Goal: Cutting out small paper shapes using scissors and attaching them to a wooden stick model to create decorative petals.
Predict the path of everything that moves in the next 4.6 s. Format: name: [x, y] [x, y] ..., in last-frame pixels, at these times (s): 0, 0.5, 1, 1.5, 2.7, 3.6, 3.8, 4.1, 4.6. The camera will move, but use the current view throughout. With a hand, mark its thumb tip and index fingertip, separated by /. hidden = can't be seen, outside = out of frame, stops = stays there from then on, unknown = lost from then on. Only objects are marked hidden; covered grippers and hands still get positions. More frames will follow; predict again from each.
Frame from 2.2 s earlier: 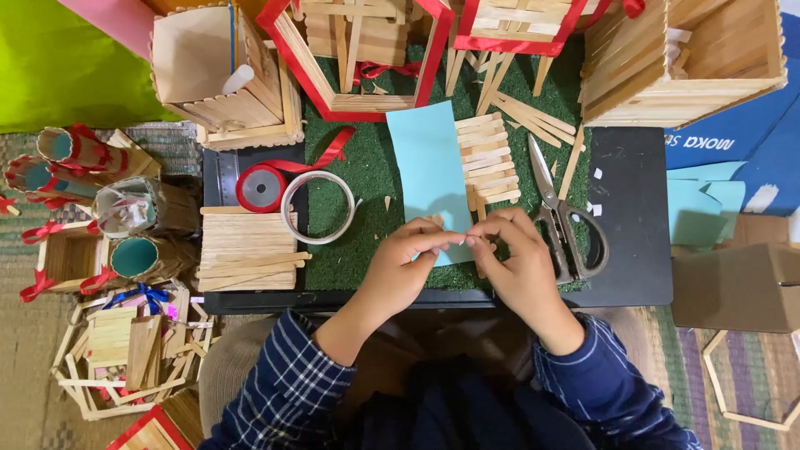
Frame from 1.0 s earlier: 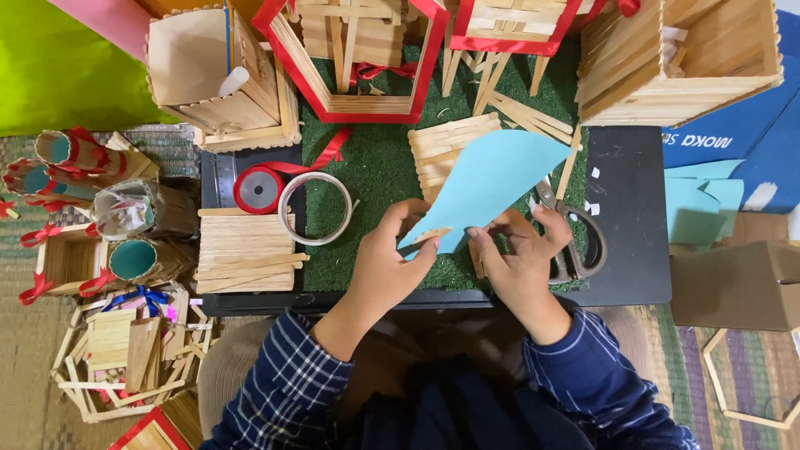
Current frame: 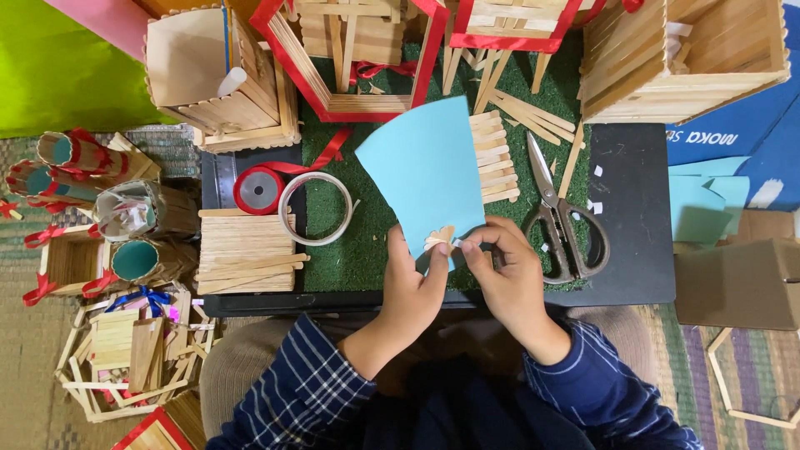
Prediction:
light blue paper strip with wooden flower: [429, 172] [424, 180] [420, 180] [425, 186] [397, 190] [404, 188] [408, 186] [461, 169] [483, 166]
left hand: [443, 248]/[427, 219] [445, 253]/[429, 223] [446, 254]/[427, 222] [447, 255]/[428, 222] [456, 262]/[414, 213] [452, 258]/[405, 205] [447, 253]/[413, 206] [451, 252]/[424, 201] [440, 254]/[422, 206]
right hand: [468, 244]/[467, 246] [471, 242]/[468, 247] [469, 244]/[467, 248] [467, 242]/[468, 247] [462, 250]/[463, 250] [471, 246]/[488, 228] [467, 250]/[483, 229] [485, 237]/[515, 199] [500, 231]/[524, 215]

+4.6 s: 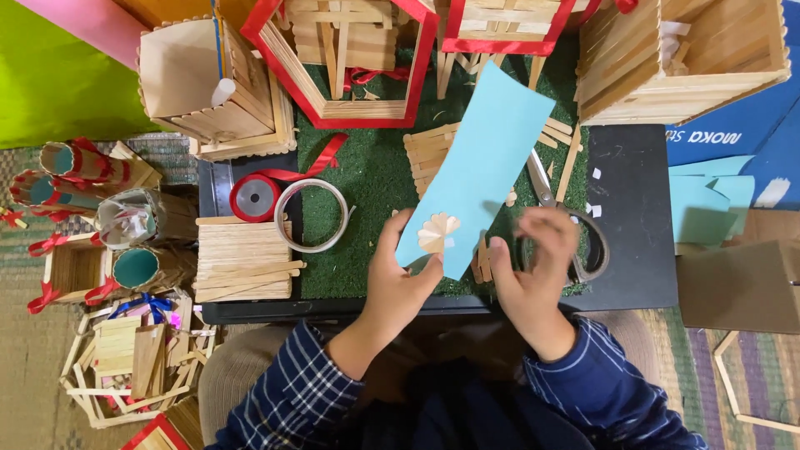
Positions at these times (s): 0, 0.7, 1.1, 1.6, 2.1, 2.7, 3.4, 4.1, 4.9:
light blue paper strip with wooden flower: [479, 169] [489, 201] [488, 213] [481, 197] [479, 182] [477, 184] [475, 188] [479, 187] [443, 179]
left hand: [438, 258]/[420, 210] [435, 247]/[425, 203] [445, 259]/[414, 215] [455, 259]/[430, 228] [452, 254]/[439, 228] [451, 252]/[441, 229] [453, 255]/[443, 230] [455, 259]/[444, 232] [416, 232]/[361, 180]
right hand: [498, 234]/[520, 218] [462, 241]/[452, 232] [473, 242]/[465, 235] [466, 238]/[465, 235] [465, 239]/[462, 235] [472, 239]/[461, 232] [469, 239]/[463, 236] [470, 239]/[466, 244] [527, 214]/[521, 216]

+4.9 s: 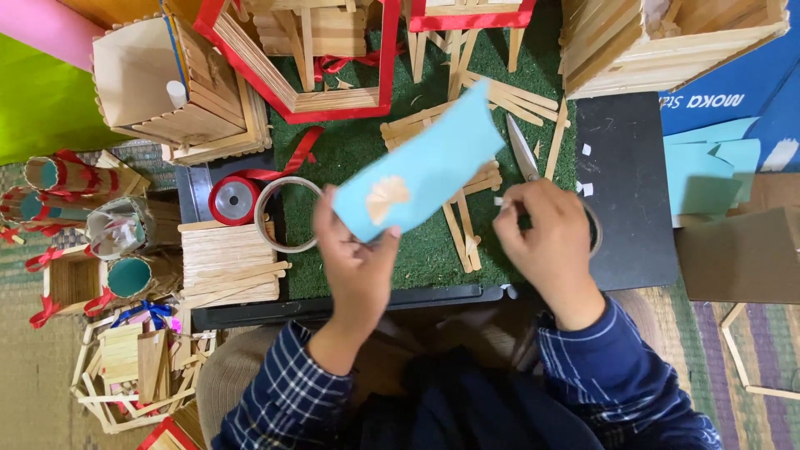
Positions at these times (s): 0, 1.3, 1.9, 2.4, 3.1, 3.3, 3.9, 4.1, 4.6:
light blue paper strip with wooden flower: [421, 169] [366, 153] [380, 155] [385, 159] [387, 162] [386, 163] [379, 155] [378, 157] [371, 159]
left hand: [397, 227]/[335, 176] [382, 213]/[348, 163] [392, 223]/[387, 189] [396, 223]/[397, 195] [397, 224]/[407, 205] [396, 223]/[406, 204] [401, 231]/[401, 202] stops
right hand: [515, 200]/[508, 203] [482, 234]/[471, 229] [477, 238]/[467, 241] [478, 238]/[472, 239] [480, 226]/[469, 221] [487, 221]/[479, 214] [488, 243]/[490, 238] [482, 247]/[489, 234] [495, 259]/[497, 250]

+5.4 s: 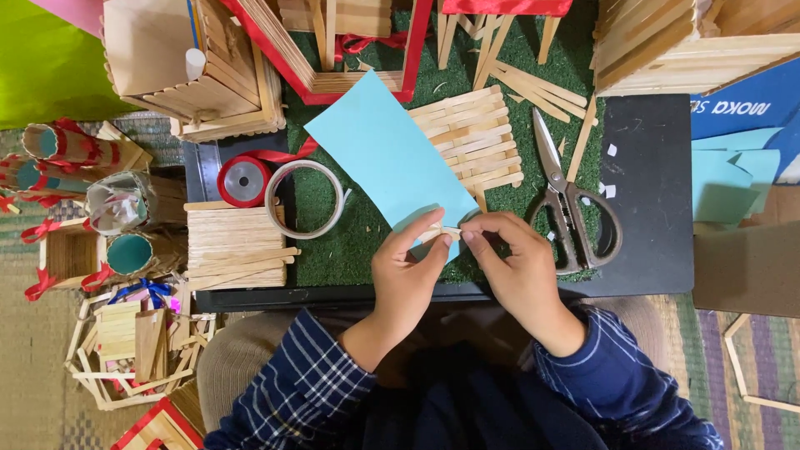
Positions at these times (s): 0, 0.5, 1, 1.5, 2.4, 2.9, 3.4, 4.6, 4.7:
light blue paper strip with wooden flower: [392, 165] [390, 164] [392, 165] [392, 165] [389, 165] [385, 163] [389, 162] [368, 163] [368, 161]
small wooden petal piece: hidden hidden hidden hidden hidden hidden hidden [479, 233] [489, 220]
left hand: [449, 239]/[442, 207] [451, 240]/[442, 208] [453, 242]/[445, 211] [453, 243]/[446, 210] [444, 236]/[442, 217] [439, 233]/[437, 214] [444, 238]/[444, 217] [398, 203]/[401, 188] [400, 208]/[404, 192]
right hand: [469, 228]/[462, 224] [471, 232]/[462, 232] [472, 233]/[463, 233] [471, 235]/[462, 233] [465, 237]/[481, 225] [468, 234]/[464, 236] [469, 237]/[467, 243] [496, 226]/[485, 227] [503, 217]/[494, 216]

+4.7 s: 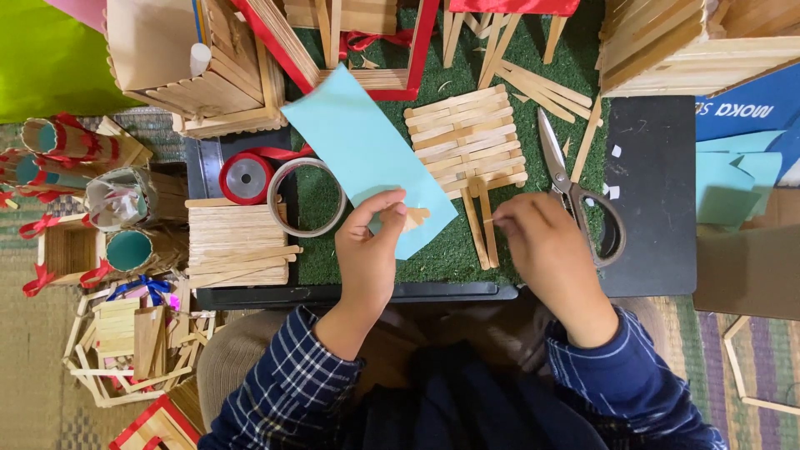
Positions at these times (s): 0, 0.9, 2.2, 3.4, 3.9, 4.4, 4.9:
light blue paper strip with wooden flower: [371, 160] [440, 170] [440, 172] [420, 164] [408, 161] [401, 168] [405, 174]
small wooden petal piece: [491, 220] [464, 248] [460, 249] hidden hidden hidden hidden
left hand: [403, 208]/[406, 192] [443, 243]/[458, 220] [443, 243]/[459, 220] [451, 240]/[451, 213] stops
right hand: [506, 218]/[497, 217] [477, 236]/[467, 239] [480, 238]/[459, 236] [479, 242]/[478, 218] [472, 245]/[467, 234] [490, 242]/[491, 228] [474, 241]/[467, 233]

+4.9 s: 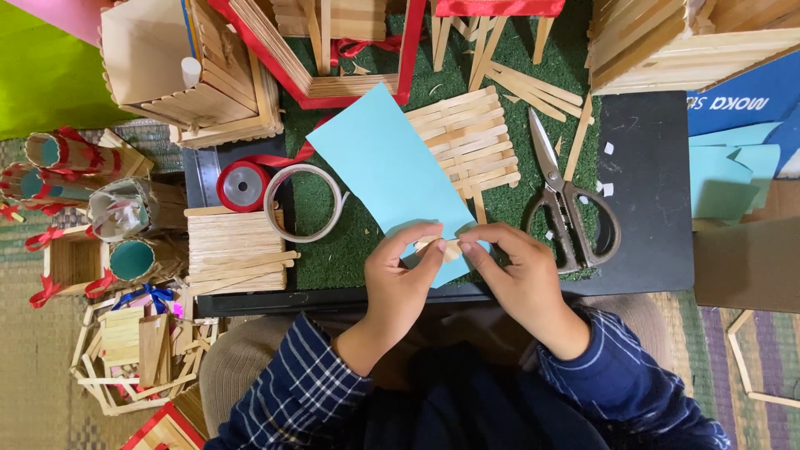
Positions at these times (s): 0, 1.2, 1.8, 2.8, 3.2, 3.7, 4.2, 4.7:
light blue paper strip with wooden flower: [396, 179] [444, 166] [445, 170] [441, 168] [432, 159] [472, 170] [485, 173] [525, 186]
left hand: [443, 240]/[441, 221] [426, 240]/[431, 205] [426, 241]/[435, 205] [431, 240]/[430, 204] [424, 230]/[427, 201] [422, 229]/[401, 173] [435, 244]/[414, 189] [447, 251]/[426, 191]
right hand: [466, 243]/[459, 236] [462, 250]/[457, 244] [459, 253]/[457, 251] [460, 251]/[455, 246] [464, 243]/[459, 227] [452, 251]/[453, 228] [439, 254]/[451, 231] [475, 230]/[492, 209]

